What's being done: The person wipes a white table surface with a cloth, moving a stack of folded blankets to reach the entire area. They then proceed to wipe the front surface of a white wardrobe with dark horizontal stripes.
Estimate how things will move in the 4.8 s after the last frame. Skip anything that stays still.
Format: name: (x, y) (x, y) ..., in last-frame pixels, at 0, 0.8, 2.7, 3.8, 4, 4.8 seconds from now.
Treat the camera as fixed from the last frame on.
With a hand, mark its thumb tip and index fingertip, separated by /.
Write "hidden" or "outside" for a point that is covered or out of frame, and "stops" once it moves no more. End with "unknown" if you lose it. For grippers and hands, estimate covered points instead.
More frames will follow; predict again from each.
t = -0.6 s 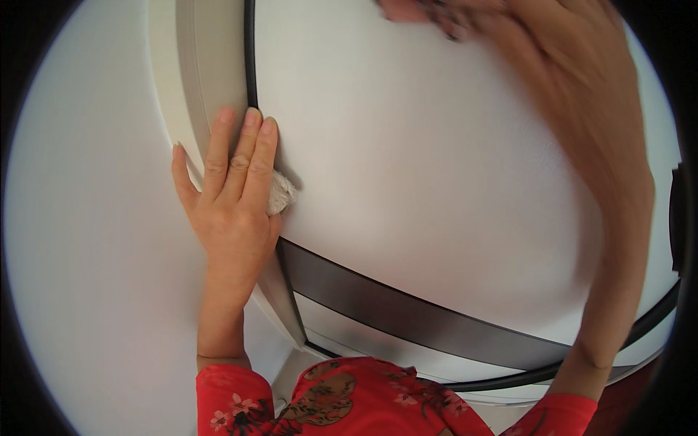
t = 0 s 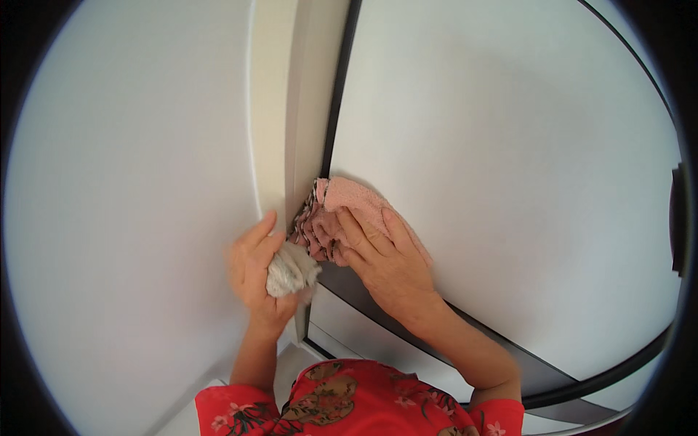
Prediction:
pink cloth with patterned trim: (347, 216) (341, 233) (216, 165) (251, 244) (185, 90) hidden
crumpled grey-white rag: (292, 270) (380, 293) (322, 178) (291, 273) (234, 130) hidden
left hand: (294, 256)/(285, 232) (381, 268)/(367, 243) (317, 124)/(314, 86) (264, 266)/(258, 246) (222, 113)/(210, 83) unknown
right hand: (362, 262)/(346, 232) (564, 351)/(596, 336) (538, 381)/(568, 375) (651, 245)/(674, 214) unknown

